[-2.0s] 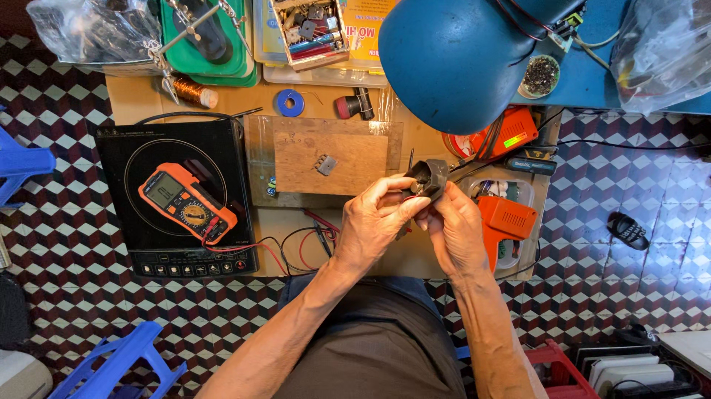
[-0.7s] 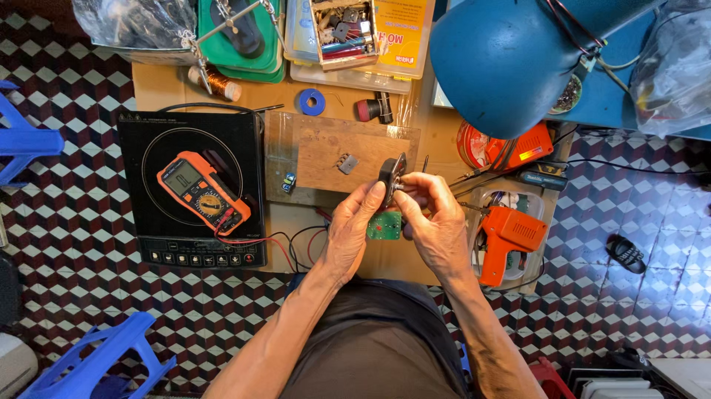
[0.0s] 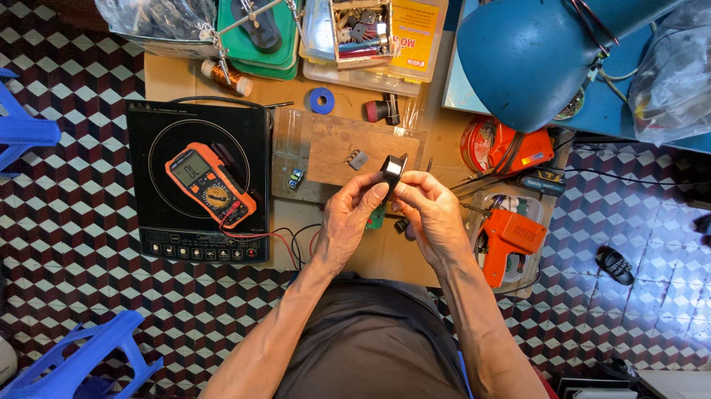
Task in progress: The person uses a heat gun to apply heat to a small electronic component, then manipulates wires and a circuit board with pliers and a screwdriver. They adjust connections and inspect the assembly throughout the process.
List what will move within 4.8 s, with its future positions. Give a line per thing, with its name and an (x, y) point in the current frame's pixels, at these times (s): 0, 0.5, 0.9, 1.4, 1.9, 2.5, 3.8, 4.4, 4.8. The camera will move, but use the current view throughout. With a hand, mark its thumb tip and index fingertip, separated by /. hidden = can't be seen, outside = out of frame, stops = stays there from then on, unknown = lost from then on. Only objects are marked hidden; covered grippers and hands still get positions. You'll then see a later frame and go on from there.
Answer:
black plastic dial housing: (392, 173) (376, 173) (382, 171) (383, 165) (375, 165) (464, 184) (461, 180) (478, 177) (473, 178)
small potentiometer with metal shaft: hidden hidden hidden hidden hidden (452, 191) hidden (437, 181) (445, 183)
left hand: (381, 189)/(386, 177) (366, 179)/(379, 180) (368, 175)/(379, 185) (375, 175)/(379, 173) (370, 176)/(371, 170) (454, 199)/(450, 180) (447, 190)/(445, 184) (432, 195)/(425, 183) (438, 186)/(439, 177)
right hand: (399, 186)/(399, 180) (382, 184)/(385, 176) (386, 186)/(393, 176) (392, 179)/(403, 167) (397, 178)/(402, 169) (484, 188)/(466, 158) (461, 191)/(476, 173) (513, 175)/(486, 160) (505, 179)/(481, 162)

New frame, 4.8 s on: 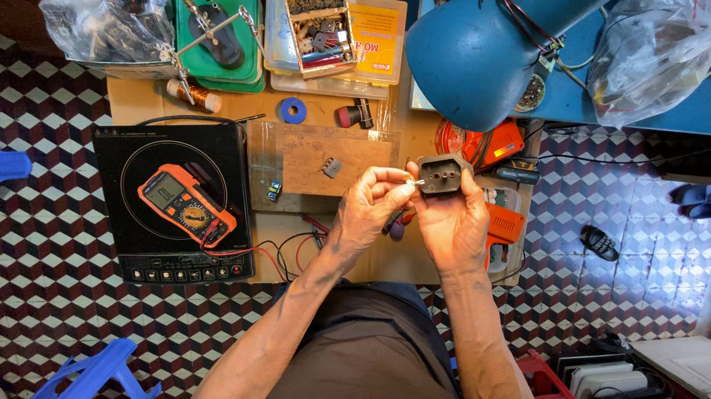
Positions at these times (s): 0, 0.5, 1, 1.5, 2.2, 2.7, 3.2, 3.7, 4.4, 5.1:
black plastic dial housing: (441, 175) (445, 178) (450, 178) (448, 182) (436, 192) (429, 201) (421, 204) (415, 203) stops
small potentiometer with metal shaft: (414, 183) (419, 183) (422, 184) (415, 180) (409, 178) (415, 208) (421, 212) (417, 211) (411, 210) (404, 207)
left hand: (407, 187)/(408, 177) (404, 184)/(416, 181) (413, 188)/(419, 178) (401, 187)/(409, 178) (401, 188)/(406, 169) (410, 215)/(415, 197) (410, 219)/(415, 205) (412, 218)/(414, 203) (404, 216)/(409, 203) (406, 219)/(410, 209)
right hand: (471, 173)/(448, 158) (468, 180)/(445, 152) (491, 175)/(455, 152) (481, 171)/(451, 147) (470, 169)/(426, 166) (447, 161)/(409, 188) (436, 161)/(402, 202) (431, 163)/(402, 211) (423, 177)/(397, 207) (421, 177)/(397, 211)

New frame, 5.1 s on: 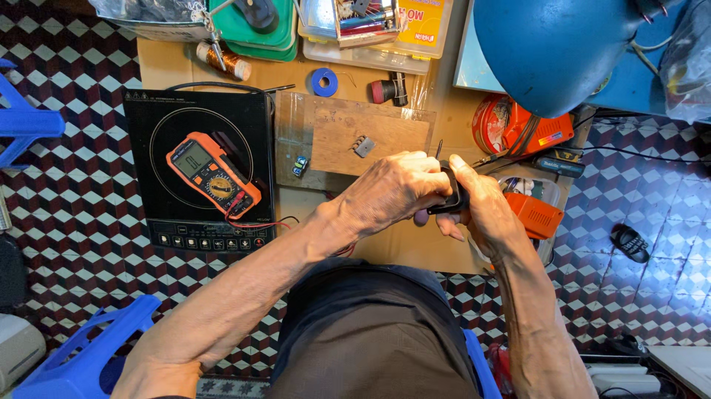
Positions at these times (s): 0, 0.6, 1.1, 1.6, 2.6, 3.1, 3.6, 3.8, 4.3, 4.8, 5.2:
black plastic dial housing: (449, 191) (439, 183) (418, 180) (353, 184) (339, 179) (319, 192) (354, 208) (360, 209) (364, 204) (386, 198) (384, 180)
left hand: (442, 202)/(448, 193) (418, 200)/(434, 184) (400, 215)/(408, 177) (351, 207)/(341, 186) (333, 199)/(340, 190) (308, 210)/(316, 202) (351, 224)/(346, 213) (360, 228)/(349, 216) (362, 220)/(353, 207) (383, 205)/(380, 195) (374, 190)/(376, 190)
right hand: (462, 159)/(431, 194) (463, 156)/(423, 176) (449, 162)/(412, 168) (396, 183)/(352, 180) (350, 215)/(370, 170) (400, 169)/(405, 155) (392, 170)/(395, 166) (394, 165)/(396, 159) (392, 177)/(394, 175) (407, 211)/(404, 199) (525, 180)/(527, 168)

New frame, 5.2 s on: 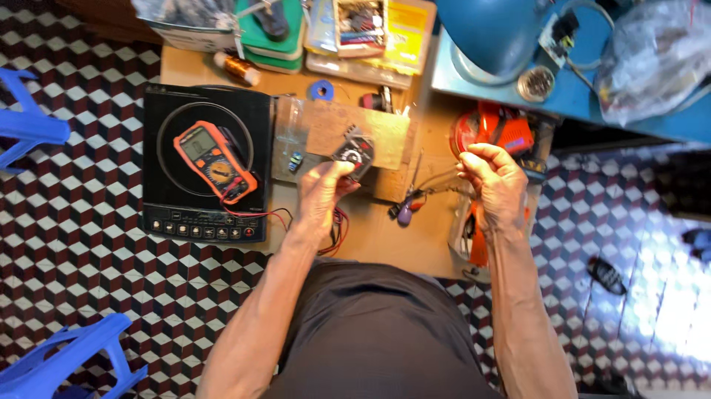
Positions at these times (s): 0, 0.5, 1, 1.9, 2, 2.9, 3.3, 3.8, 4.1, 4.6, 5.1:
black plastic dial housing: (354, 157) (367, 173) (363, 188) (357, 189) (358, 192) (412, 163) (408, 161) (404, 158) (405, 161) (408, 155) (403, 152)
left hand: (346, 165)/(348, 167) (360, 181)/(363, 179) (352, 194)/(353, 195) (346, 193)/(351, 194) (348, 194)/(351, 197) (403, 174)/(405, 171) (399, 173)/(402, 172) (399, 170)/(402, 171) (403, 171)/(405, 172) (405, 167)/(406, 169) (403, 164)/(403, 162)
right hand: (470, 158)/(472, 149) (409, 192)/(408, 190) (415, 179)/(423, 176) (424, 176)/(427, 180) (423, 176)/(425, 180) (419, 168)/(416, 168) (417, 165)/(414, 162) (426, 158)/(423, 148) (417, 159)/(418, 145) (413, 165)/(415, 150) (409, 167)/(411, 150)

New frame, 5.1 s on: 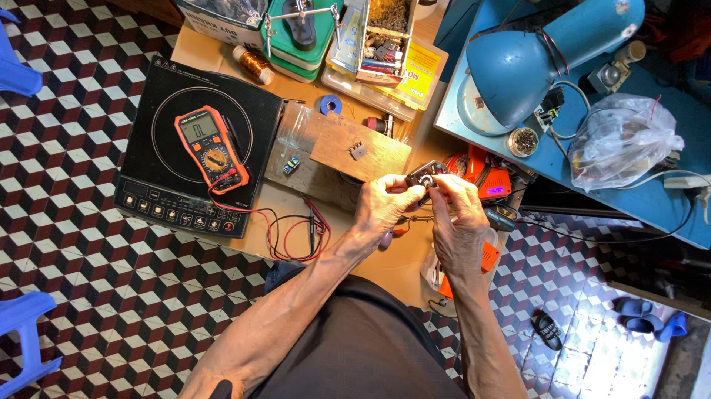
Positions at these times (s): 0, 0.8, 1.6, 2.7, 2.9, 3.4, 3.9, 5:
black plastic dial housing: (425, 177) (434, 171) (435, 170) (430, 169) (429, 174) (410, 202) (402, 228) (391, 204)
left hand: (420, 189)/(419, 187) (433, 191)/(426, 177) (437, 189)/(427, 177) (424, 188)/(421, 179) (422, 192)/(418, 179) (405, 220)/(398, 210) (388, 233)/(391, 233) (377, 216)/(380, 210)
right hand: (431, 192)/(438, 177) (436, 187)/(445, 178) (446, 185)/(447, 184) (431, 181)/(436, 181) (431, 187)/(436, 188) (415, 218)/(418, 213) (410, 246)/(414, 235) (385, 215)/(395, 217)

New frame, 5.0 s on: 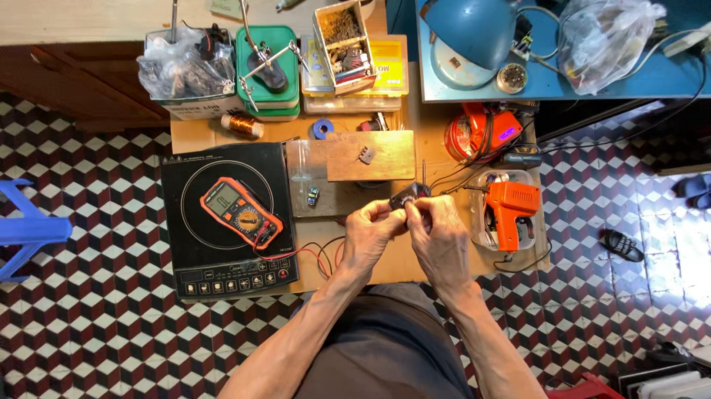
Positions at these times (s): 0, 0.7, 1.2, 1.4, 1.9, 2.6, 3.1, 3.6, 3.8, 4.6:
black plastic dial housing: (409, 196) (419, 168) (419, 163) (416, 164) (413, 163) (415, 166) (406, 184) (391, 226) (384, 234) (425, 212)
orange soldering gun: (510, 206) (510, 206) (510, 206) (510, 206) (510, 206) (510, 206) (510, 206) (509, 200) (515, 201) (483, 204)
left hand: (402, 212)/(403, 205) (415, 185)/(410, 179) (419, 182)/(409, 171) (417, 181)/(408, 169) (414, 178)/(402, 170) (416, 182)/(408, 169) (403, 200)/(397, 187) (386, 236)/(382, 228) (378, 243)/(374, 234) (420, 225)/(414, 217)
right hand: (409, 209)/(419, 206) (426, 180)/(431, 169) (426, 170)/(427, 174) (426, 164)/(427, 167) (422, 180)/(420, 171) (421, 188)/(418, 180) (410, 195)/(408, 196) (487, 232)/(508, 224) (490, 231)/(507, 223) (492, 218)/(500, 213)

